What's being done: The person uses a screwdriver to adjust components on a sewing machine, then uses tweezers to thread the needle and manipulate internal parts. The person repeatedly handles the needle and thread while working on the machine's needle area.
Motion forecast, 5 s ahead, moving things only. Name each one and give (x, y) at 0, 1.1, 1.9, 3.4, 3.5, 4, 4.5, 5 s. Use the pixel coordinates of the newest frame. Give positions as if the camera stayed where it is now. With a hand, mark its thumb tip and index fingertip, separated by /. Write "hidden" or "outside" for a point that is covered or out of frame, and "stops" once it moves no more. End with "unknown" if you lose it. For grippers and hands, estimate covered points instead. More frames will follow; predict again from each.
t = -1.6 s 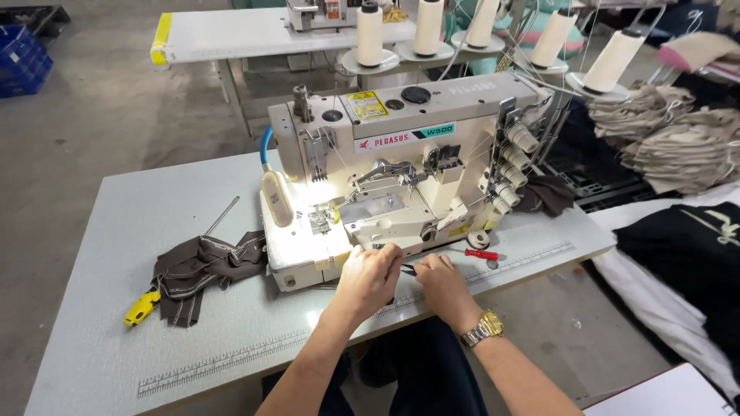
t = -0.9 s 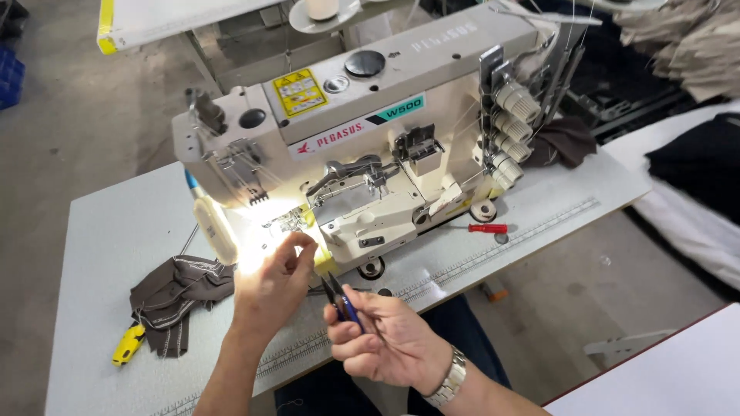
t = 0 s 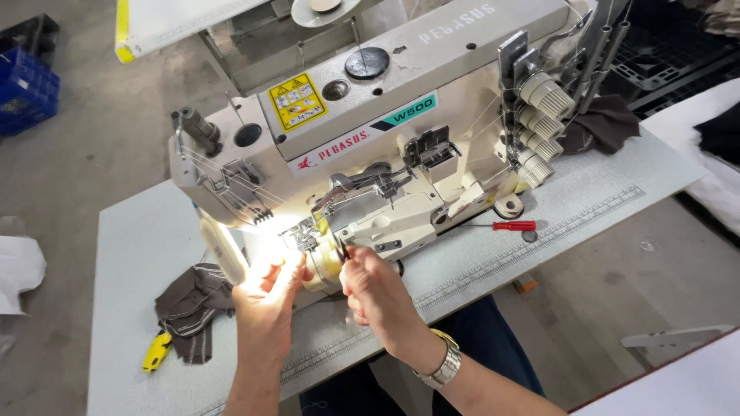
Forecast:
blue thread snips: (342, 250) (425, 272) stops
metal tweezers: (336, 302) (336, 302) (357, 299) (340, 288) (343, 286) (367, 273) (359, 262) (361, 263)
left hand: (300, 259)/(301, 257) (294, 264)/(296, 267) (282, 263)/(280, 248) (271, 263)/(275, 240) (273, 265)/(270, 243) (208, 299)/(200, 285) (290, 245)/(284, 233) (294, 244)/(287, 235)
right hand: (350, 266)/(342, 263) (379, 306)/(374, 312) (298, 312)/(292, 303) (285, 286)/(281, 272) (292, 282)/(290, 268) (326, 269)/(325, 258) (322, 265)/(324, 259) (325, 260)/(327, 257)

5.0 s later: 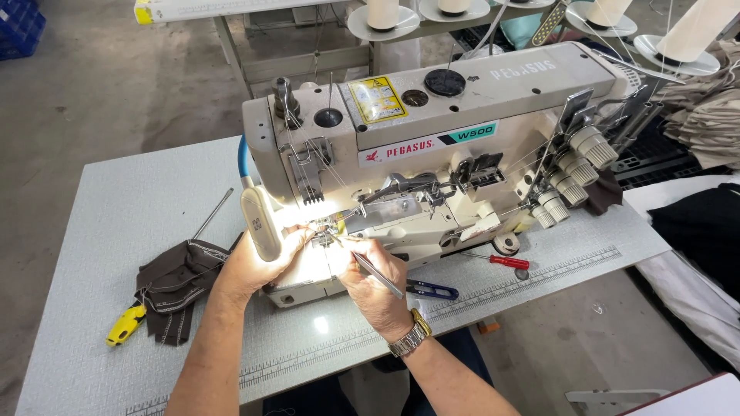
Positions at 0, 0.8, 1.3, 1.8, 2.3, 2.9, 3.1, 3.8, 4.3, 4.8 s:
left hand: (314, 236)/(306, 227) (313, 237)/(308, 229) (315, 237)/(310, 228) (319, 238)/(311, 228) (316, 233)/(296, 209) (318, 228)/(298, 205) (320, 226)/(301, 204) (314, 215)/(296, 196) (310, 211)/(293, 194) (308, 209)/(292, 193)
right hand: (346, 257)/(349, 254) (345, 254)/(347, 251) (347, 251)/(346, 245) (343, 250)/(344, 245) (341, 250)/(342, 243) (339, 245)/(340, 238) stops

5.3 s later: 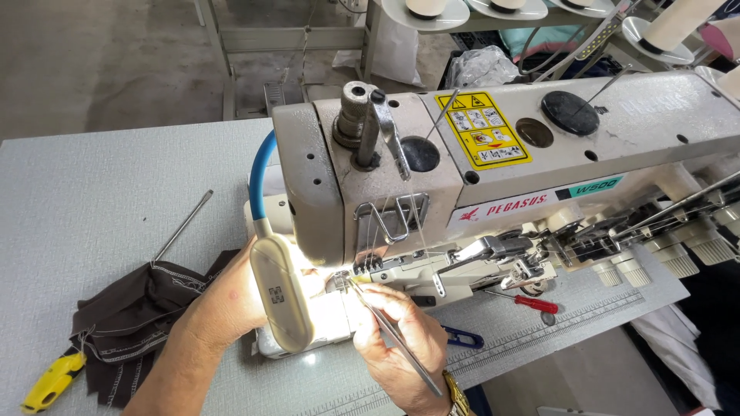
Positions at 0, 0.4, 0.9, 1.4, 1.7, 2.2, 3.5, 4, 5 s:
metal tweezers: (398, 339) (398, 337) (401, 336) (400, 336) (404, 335) (404, 337) (399, 336) (403, 336) (420, 334)
left hand: (326, 248)/(304, 221) (327, 249)/(305, 222) (336, 261)/(315, 236) (329, 255)/(310, 232) (331, 259)/(313, 236) (325, 259)/(309, 237) (324, 262)/(311, 243) (322, 273)/(310, 255) (290, 289)/(278, 277)
right hand: (359, 303)/(366, 294) (357, 295)/(366, 292) (366, 301)/(369, 291) (363, 301)/(371, 290) (368, 301)/(375, 290) (364, 301)/(373, 291) (362, 302)/(369, 290) (370, 307)/(372, 294) (393, 312)/(391, 309)

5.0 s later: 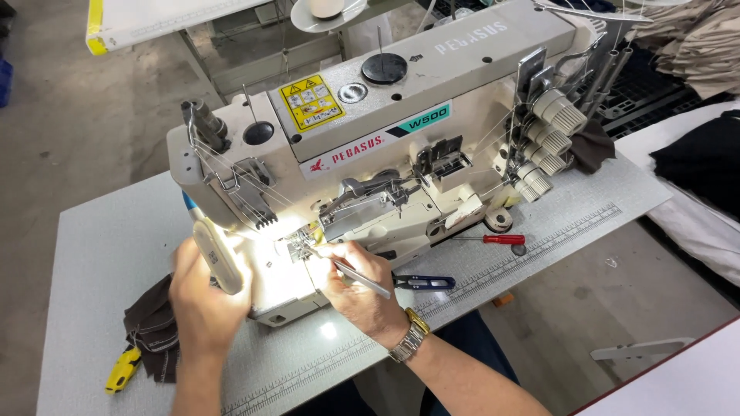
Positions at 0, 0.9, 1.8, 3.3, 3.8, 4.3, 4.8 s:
blue thread snips: (423, 282) (423, 282) (423, 282) (389, 278) (366, 330) (330, 313) (370, 307)
metal tweezers: (353, 274) (345, 318) (418, 356) (366, 257) (392, 370) (358, 389) (400, 324)
left hand: (252, 262)/(240, 255) (313, 336)/(316, 329) (262, 334)/(261, 322) (306, 297)/(309, 290) (308, 278)/(308, 296) (305, 286)/(307, 302) (293, 311)/(302, 321)
right hand: (326, 261)/(324, 259) (303, 288)/(305, 311) (391, 363)/(378, 374) (353, 279)/(377, 297) (369, 292)/(327, 323) (330, 284)/(314, 324) (385, 312)/(375, 309)

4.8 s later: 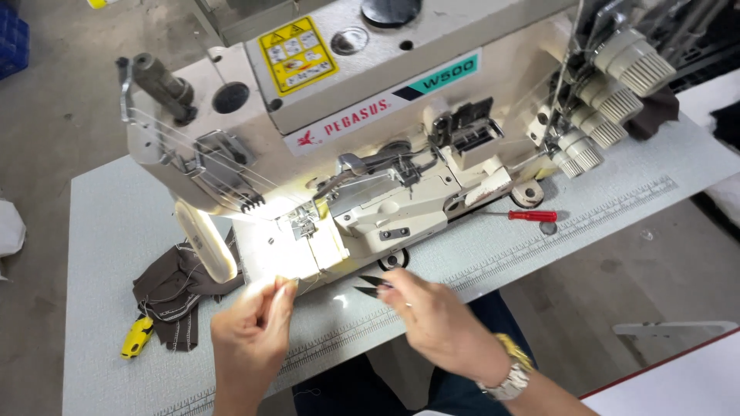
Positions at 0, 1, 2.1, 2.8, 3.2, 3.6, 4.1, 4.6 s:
blue thread snips: (377, 288) hidden (419, 276) stops
metal tweezers: (409, 306) (330, 292) (359, 326) (336, 315) (332, 315) (333, 311) (343, 302) (358, 277)
left hand: (293, 291)/(302, 302) (272, 265)/(269, 254) (289, 246)/(301, 233) (288, 253)/(305, 231) (287, 253)/(300, 232) (288, 252)/(295, 232) (276, 257)/(288, 240) (135, 313)/(127, 296)
right hand: (393, 294)/(383, 289) (383, 290)/(375, 290) (304, 315)/(293, 298) (295, 305)/(294, 284) (290, 301)/(290, 278) (293, 297)/(290, 277) (301, 287)/(301, 268) (324, 265)/(324, 253)

